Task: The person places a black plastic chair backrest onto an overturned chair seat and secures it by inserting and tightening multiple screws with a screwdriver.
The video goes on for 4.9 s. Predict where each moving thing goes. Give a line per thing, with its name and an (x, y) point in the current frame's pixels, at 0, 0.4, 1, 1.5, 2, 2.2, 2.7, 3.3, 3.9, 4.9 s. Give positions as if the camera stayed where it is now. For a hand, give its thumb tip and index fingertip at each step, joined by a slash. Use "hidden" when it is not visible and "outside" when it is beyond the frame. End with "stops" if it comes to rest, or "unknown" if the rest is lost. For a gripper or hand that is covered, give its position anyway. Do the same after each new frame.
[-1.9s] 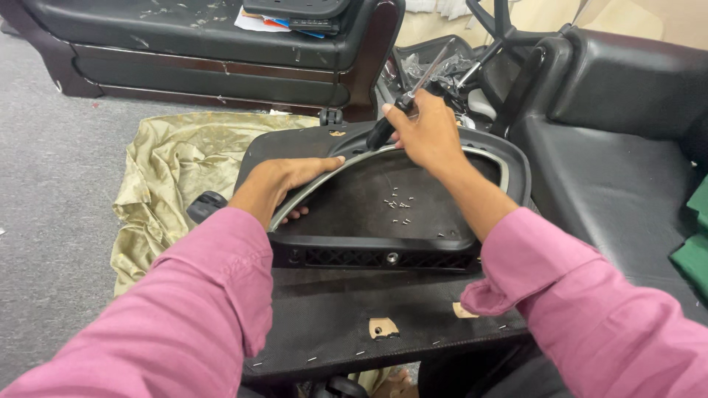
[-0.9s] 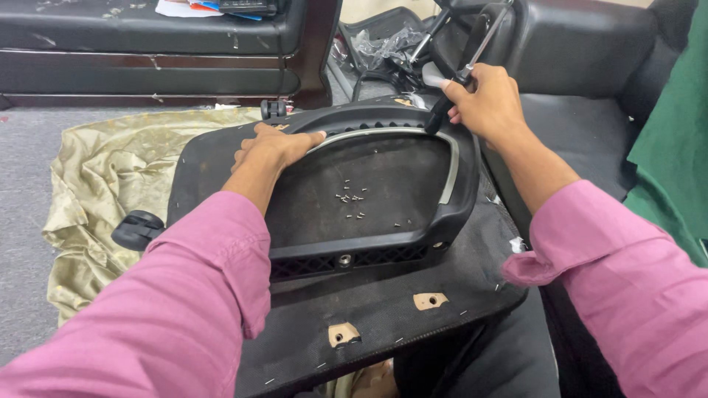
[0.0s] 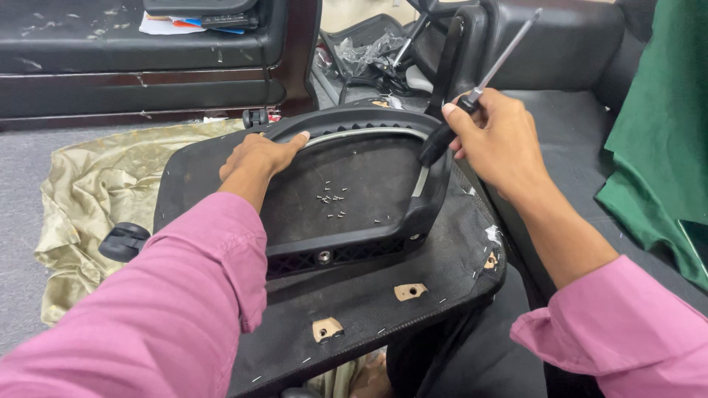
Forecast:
black plastic chair frame with holes: (337, 188) (338, 187) (333, 186) (330, 191) (337, 191) (336, 194) (314, 202) (310, 185) (311, 75) outside
black-handled screwdriver: (471, 97) (464, 111) (463, 118) (467, 128) (459, 180) (458, 183) (469, 200) (471, 183) (373, 206) (319, 178)
left hand: (306, 137)/(262, 147) (308, 137)/(262, 144) (301, 144)/(261, 144) (293, 175)/(260, 156) (258, 191)/(247, 161) (263, 189)/(247, 160) (404, 151)/(382, 157) (450, 138)/(442, 125) outside outside
right hand: (452, 106)/(457, 109) (442, 122)/(449, 127) (440, 126)/(451, 131) (452, 120)/(454, 147) (422, 184)/(446, 197) (424, 183)/(447, 198) (431, 196)/(451, 205) (453, 176)/(454, 174) (361, 183)/(351, 189) (329, 136)/(311, 147)

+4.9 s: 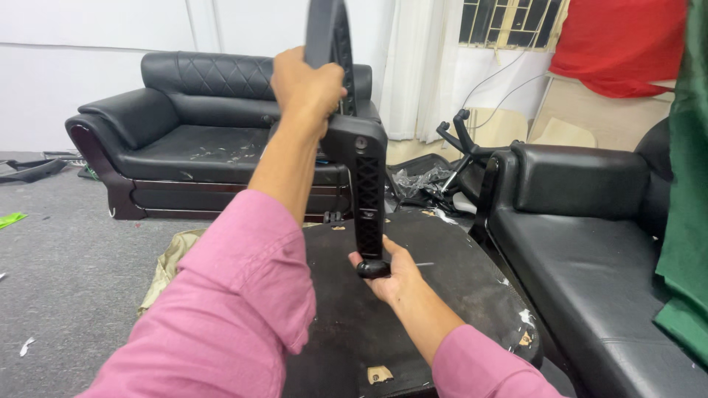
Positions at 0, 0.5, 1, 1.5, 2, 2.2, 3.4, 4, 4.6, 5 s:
black plastic chair frame with holes: (348, 133) (349, 193) (369, 235) (370, 245) (364, 227) (365, 217) (362, 256) (356, 253) stops
black-handled screwdriver: (374, 269) (462, 259) (489, 267) (486, 264) (479, 240) (478, 229) (458, 248) (426, 272) stops
left hand: (330, 74)/(325, 65) (282, 184)/(278, 180) (309, 240)/(301, 252) (316, 255)/(300, 268) (306, 230)/(294, 236) (305, 221)/(298, 225) (330, 288)/(318, 293) (329, 288)/(325, 298) (325, 298)/(307, 316) (324, 298)/(300, 314)
right hand: (384, 237)/(370, 245) (453, 229)/(447, 234) (469, 242)/(466, 247) (465, 240)/(462, 247) (458, 219)/(456, 236) (461, 206)/(457, 222) (431, 254)/(448, 258) (409, 289)/(417, 290) (414, 283)/(424, 289) (413, 284)/(422, 288)

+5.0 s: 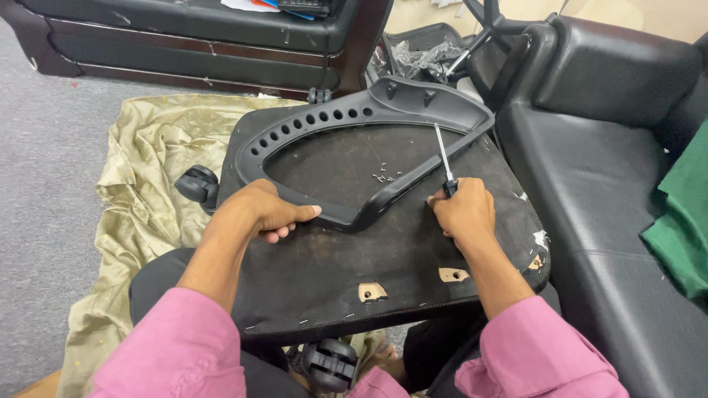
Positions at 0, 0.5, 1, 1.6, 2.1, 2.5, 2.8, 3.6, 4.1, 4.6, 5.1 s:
black-handled screwdriver: (450, 186) (446, 181) (451, 185) (445, 194) (473, 193) (423, 134) (408, 133) (402, 121) (449, 77) (439, 113) (429, 114)
small metal screw: hidden hidden hidden hidden hidden hidden (390, 161) (367, 171) stops
left hand: (319, 211)/(289, 228) (360, 178)/(343, 181) (345, 201)/(341, 202) (348, 220)/(357, 212) (364, 218)/(370, 206) (395, 185)/(393, 170) (394, 168)/(390, 161) (361, 167)/(365, 167) (364, 172)/(361, 171) (366, 174)/(366, 170) (365, 175)/(369, 174)
right hand: (430, 199)/(440, 205) (427, 198)/(436, 203) (429, 200)/(440, 207) (436, 209)/(445, 210) (453, 201)/(467, 214) (401, 148)/(411, 157) (388, 150)/(397, 156) (414, 108)/(402, 105) (418, 73)/(421, 83) (438, 88)/(431, 109) (432, 91)/(425, 115)

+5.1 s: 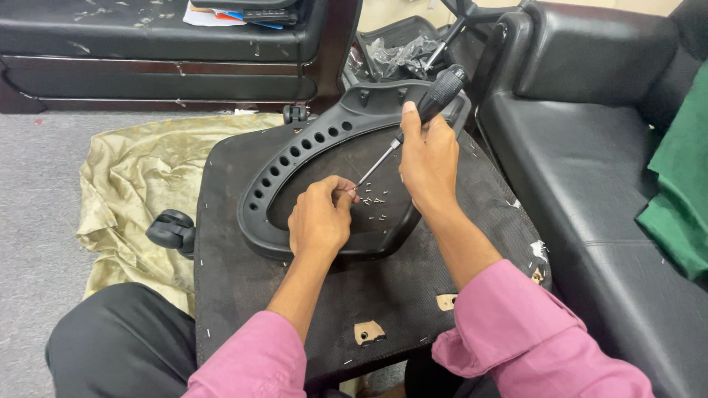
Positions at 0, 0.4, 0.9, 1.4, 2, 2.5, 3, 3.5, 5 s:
right hand: (410, 103)/(405, 127) (405, 102)/(406, 122) (396, 107)/(399, 135) (397, 108)/(400, 131) (399, 109)/(398, 133) (409, 103)/(404, 122) (407, 102)/(404, 117) (410, 109)/(426, 118) (406, 115)/(427, 113)

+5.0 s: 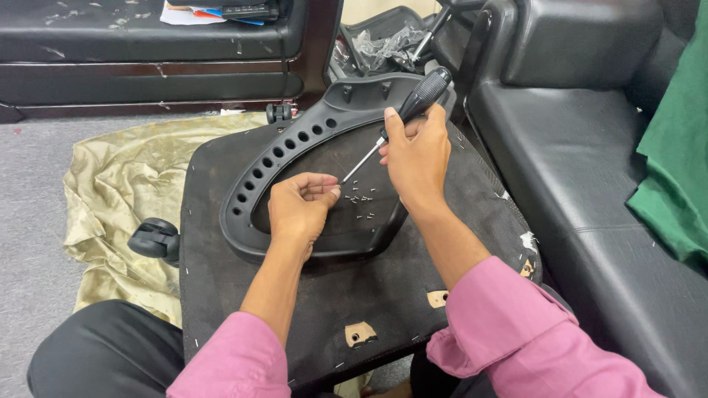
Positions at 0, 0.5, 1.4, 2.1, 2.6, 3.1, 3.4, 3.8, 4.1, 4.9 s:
black-handled screwdriver: (395, 126) (394, 127) (393, 128) (393, 127) (400, 127) (415, 131) (412, 133) (412, 136) (415, 139) (426, 131)
small metal screw: (338, 186) (339, 187) (339, 187) (341, 189) (342, 192) (365, 225) stops
left hand: (336, 193)/(333, 181) (337, 194)/(334, 181) (339, 194)/(335, 182) (342, 198)/(335, 180) (334, 203)/(339, 187) (363, 233)/(348, 226) (360, 239)/(357, 228) (360, 236)/(354, 226) (365, 235)/(355, 227) (359, 231)/(358, 223)
right hand: (387, 110)/(409, 107) (386, 111)/(408, 110) (387, 112)/(407, 109) (386, 112)/(408, 105) (394, 110)/(417, 95) (410, 112)/(432, 93) (405, 116)/(426, 101) (406, 117)/(426, 102) (408, 121)/(430, 101) (420, 114)/(442, 96)

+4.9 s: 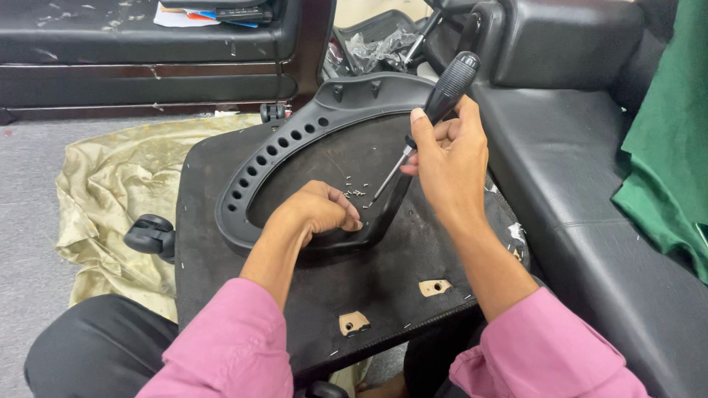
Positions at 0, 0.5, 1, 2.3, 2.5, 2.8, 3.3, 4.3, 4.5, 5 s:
black-handled screwdriver: (420, 129) (407, 138) (394, 153) (399, 156) (390, 155) (385, 154) (375, 154) (369, 153) stops
right hand: (414, 112)/(436, 95) (398, 123)/(421, 102) (387, 138)/(412, 112) (390, 141)/(436, 69) (391, 126)/(411, 69) (383, 125)/(397, 76) (382, 111)/(386, 74) (370, 117)/(367, 82) (360, 121)/(364, 84) (371, 122)/(367, 88)

